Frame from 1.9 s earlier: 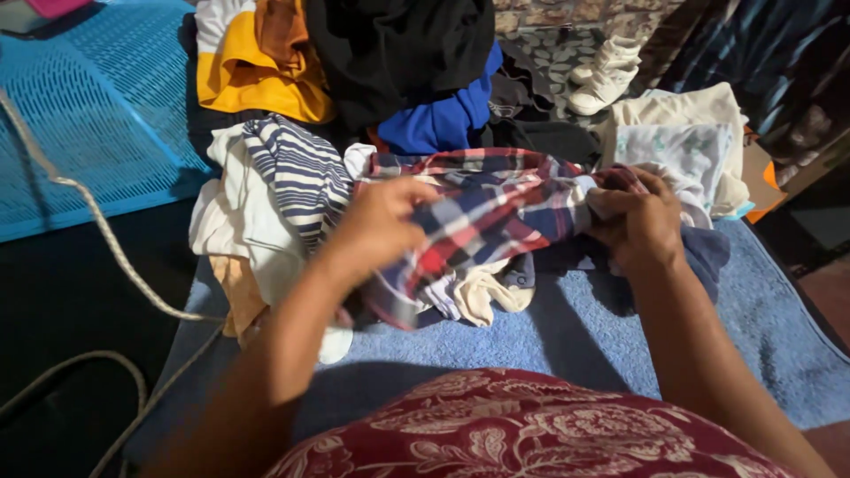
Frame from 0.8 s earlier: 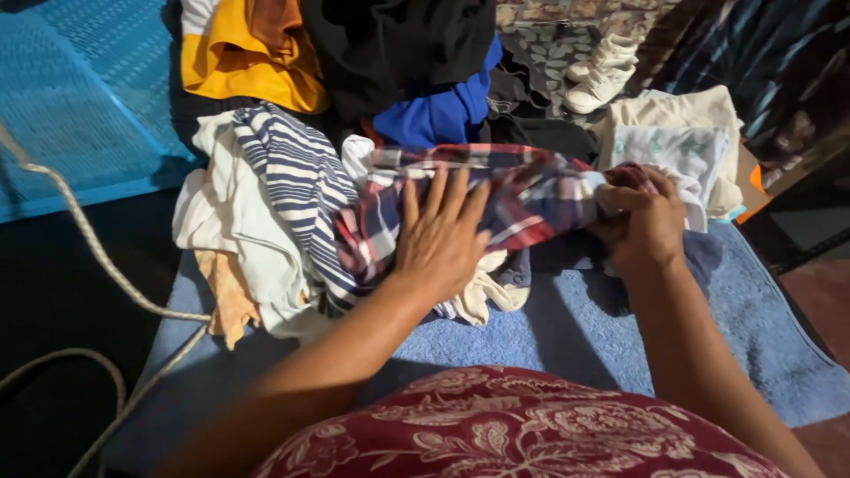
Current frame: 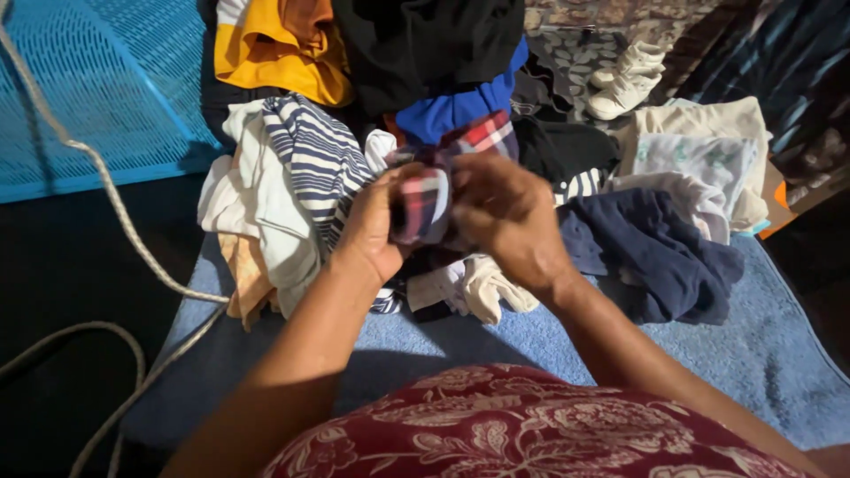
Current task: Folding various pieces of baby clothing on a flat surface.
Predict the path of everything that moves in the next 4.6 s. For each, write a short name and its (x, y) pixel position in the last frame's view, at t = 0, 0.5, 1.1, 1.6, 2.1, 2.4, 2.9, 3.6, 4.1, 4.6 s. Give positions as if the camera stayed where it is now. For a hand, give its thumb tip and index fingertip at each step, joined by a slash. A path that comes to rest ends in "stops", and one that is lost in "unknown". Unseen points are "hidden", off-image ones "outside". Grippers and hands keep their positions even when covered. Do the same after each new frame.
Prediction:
red and navy plaid shirt: (445, 179) (441, 181) (458, 198) (477, 198) (552, 186) (570, 179) (663, 126) (668, 154) (683, 157) (714, 150)
navy and white striped garment: (319, 162) (319, 162) (319, 162) (319, 162) (319, 162) (319, 162) (319, 162) (319, 162) (319, 162) (365, 209)
left hand: (408, 168)/(429, 170) (424, 180)/(429, 175) (435, 230)/(431, 197) (437, 224)/(426, 176) (385, 154)/(353, 95) (338, 163)/(275, 109) (337, 164)/(279, 112) (333, 164)/(277, 113) (320, 143)/(263, 108) (316, 132)/(293, 113)
right hand: (453, 224)/(449, 162) (442, 229)/(437, 182) (507, 196)/(522, 171) (496, 208)/(509, 188) (603, 179)/(619, 149) (619, 168)/(639, 133) (736, 121)/(753, 97) (637, 155)/(657, 118) (629, 156)/(656, 126) (432, 268)/(436, 210)

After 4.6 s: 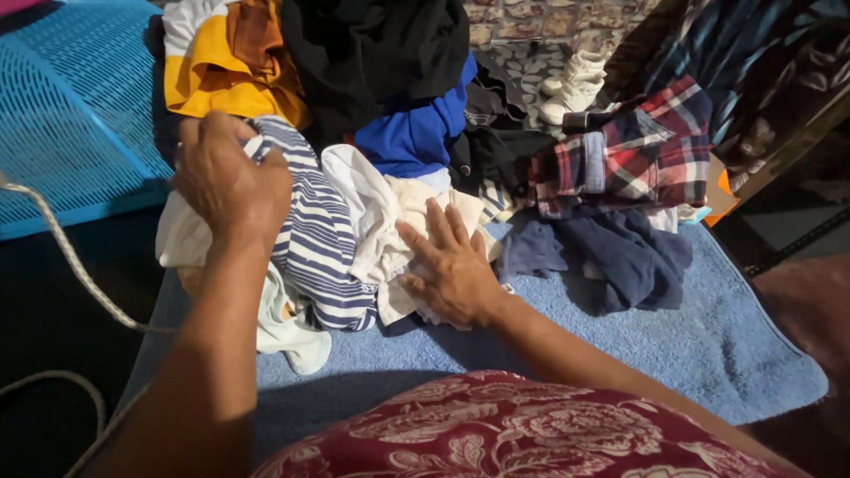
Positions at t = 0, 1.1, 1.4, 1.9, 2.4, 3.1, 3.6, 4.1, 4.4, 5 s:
navy and white striped garment: (316, 228) (388, 208) (418, 212) (431, 166) (453, 138) (459, 145) (440, 218) (471, 209) (462, 212) (480, 217)
left hand: (272, 156)/(246, 139) (416, 121)/(399, 76) (439, 145)/(413, 91) (433, 128)/(424, 70) (350, 114)/(329, 94) (333, 143)/(372, 151) (352, 189)/(337, 167) (441, 252)/(443, 204) (426, 244)/(414, 208) (454, 205)/(441, 192)
right hand: (400, 281)/(400, 224) (418, 178)/(427, 115) (448, 156)/(459, 122) (466, 113)/(427, 126) (523, 77)/(508, 43) (571, 94)/(555, 83) (516, 196)/(517, 185) (524, 184)/(540, 147) (509, 189)/(517, 152) (533, 200)/(547, 160)

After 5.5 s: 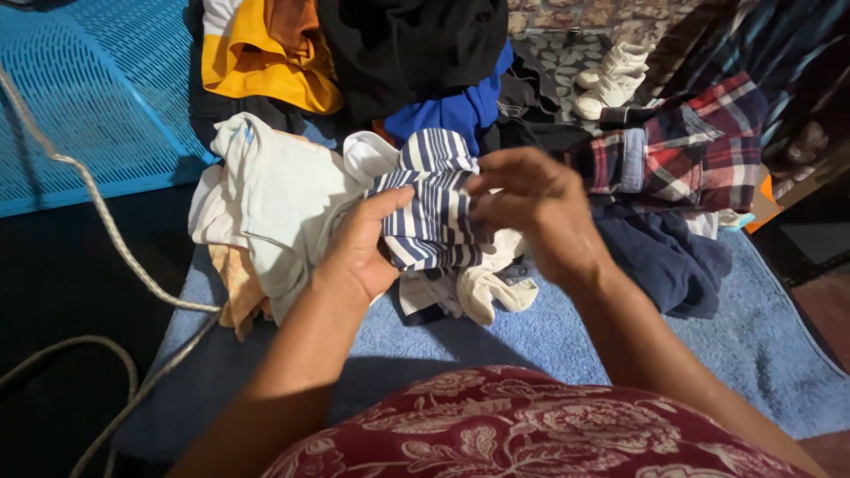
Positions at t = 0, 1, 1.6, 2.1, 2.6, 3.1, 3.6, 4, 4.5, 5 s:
navy and white striped garment: (428, 206) (510, 141) (546, 126) (545, 125) (564, 119) stops
plain white garment: (369, 155) (369, 155) (369, 155) (369, 155) (404, 160) (457, 163) (462, 164) (457, 161) (484, 157) (489, 161)
left hand: (406, 190)/(420, 184) (443, 171)/(465, 162) (454, 214)/(446, 186) (456, 246)/(447, 201) (439, 199)/(436, 190) (457, 144)/(463, 143) (446, 112)/(456, 100) (439, 158)/(429, 133) (464, 132)/(482, 124) (467, 132)/(481, 132)
right hand: (489, 205)/(483, 166) (561, 137)/(553, 113) (566, 123)/(606, 102) (543, 168)/(560, 116) (459, 251)/(453, 205) (444, 225)/(447, 161) (461, 195)/(466, 172) (479, 168)/(493, 163) (456, 186)/(471, 133) (515, 154)/(494, 126)

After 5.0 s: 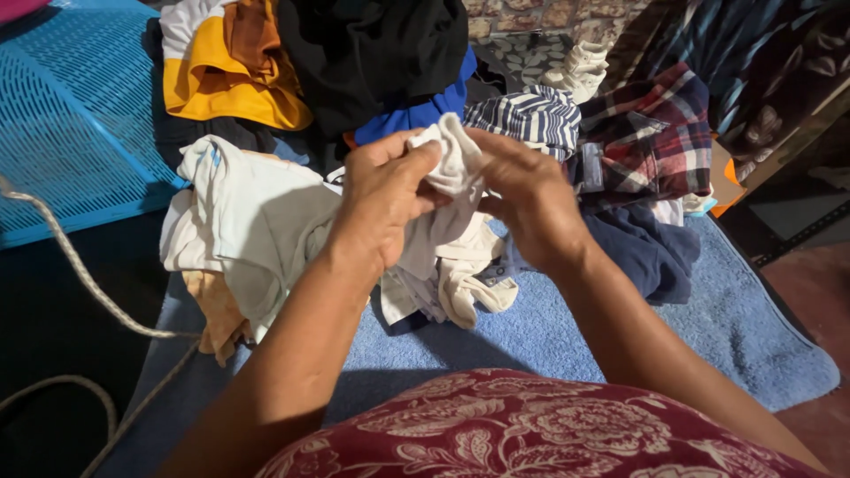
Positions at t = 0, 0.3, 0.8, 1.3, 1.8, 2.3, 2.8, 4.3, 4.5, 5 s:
plain white garment: (446, 173) (455, 159) (513, 119) (511, 131) (464, 237) (458, 234) (465, 205) (489, 95) (486, 118) (478, 117)
cream baby garment: (471, 270) (471, 270) (471, 270) (471, 270) (471, 270) (471, 270) (471, 270) (471, 270) (471, 270) (444, 229)
left hand: (435, 140)/(449, 139) (442, 124)/(430, 90) (452, 205)/(479, 190) (473, 213)/(462, 199) (470, 231)/(495, 204) (459, 191)/(450, 160) (464, 183)/(462, 169) (409, 197)/(381, 152) (414, 209)/(396, 171) (408, 208)/(386, 189)
right hand: (482, 159)/(461, 132) (495, 140)/(480, 113) unknown

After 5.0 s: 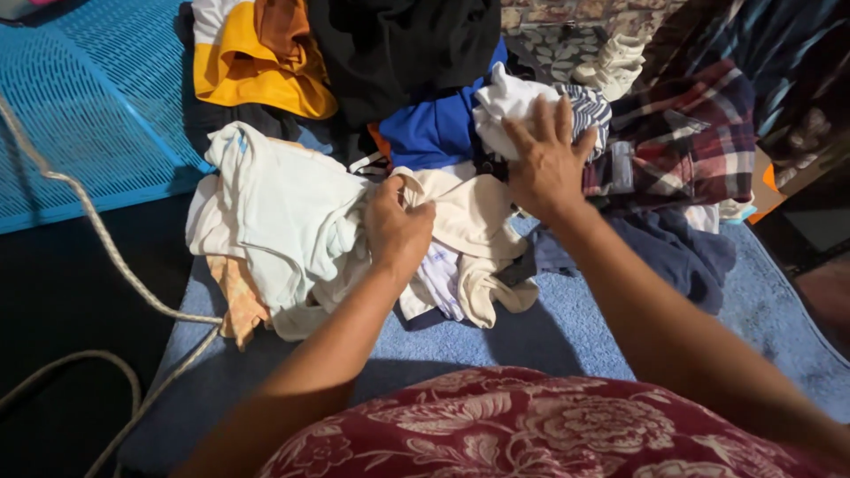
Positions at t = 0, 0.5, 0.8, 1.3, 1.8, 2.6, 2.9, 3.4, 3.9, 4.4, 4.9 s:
plain white garment: (511, 110) (535, 99) stops
cream baby garment: (471, 226) (470, 183) (466, 188) (485, 206) (559, 162) (479, 194) (468, 204) (468, 211) (472, 197) (466, 232) (475, 221)
left hand: (431, 202)/(409, 181) (432, 114)/(441, 103) (420, 132)/(422, 108) (495, 150)/(504, 121) (457, 168)/(458, 157) (361, 117)/(431, 120) (375, 137)/(433, 140) (379, 163)/(381, 142) (371, 147)/(363, 136) (495, 176)/(476, 169) (457, 185)/(482, 151)
right hand: (515, 168)/(504, 124) (489, 207)/(485, 173) (503, 201)/(509, 183) (484, 200)/(476, 164) (661, 77)/(663, 74) (606, 131)/(580, 127) (583, 158)/(558, 140) (590, 166)/(577, 134) (597, 180)/(590, 168) (488, 222)/(474, 203) (519, 184)/(521, 133)

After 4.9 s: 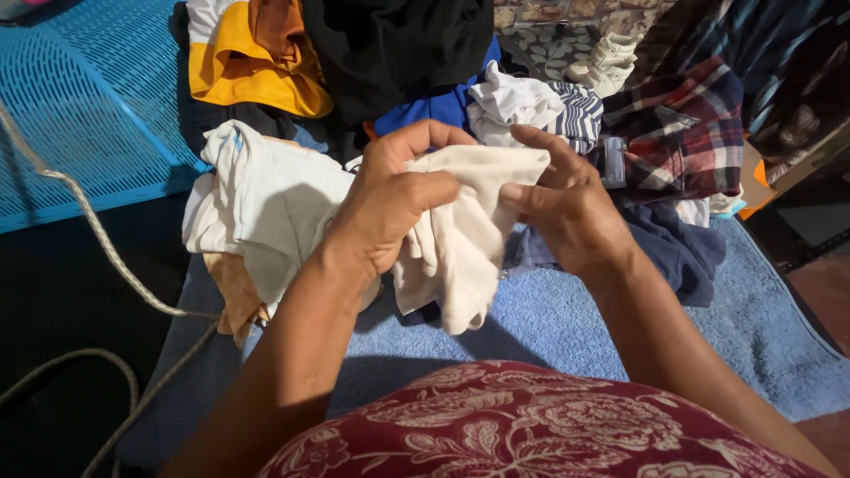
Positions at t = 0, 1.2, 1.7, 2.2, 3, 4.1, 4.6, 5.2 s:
cream baby garment: (465, 223) (492, 212) (533, 128) (529, 138) (536, 133) stops
white garment with purple print: (460, 300) (460, 300) (460, 300) (460, 300) (460, 300) (460, 300) (414, 218) (426, 213)
left hand: (447, 187)/(471, 154) (449, 203)/(452, 163) (472, 238)/(459, 199) (469, 262)/(462, 221) (434, 221)/(404, 196) (424, 200)/(394, 194) (411, 206)/(402, 208) (429, 194)/(416, 195)
right hand: (509, 186)/(510, 136) (517, 152)/(514, 154) (575, 64)/(603, 29) (512, 142)/(517, 104) (457, 250)/(449, 207) (458, 251)/(451, 212) (457, 252)/(449, 212) (469, 222)/(481, 203)

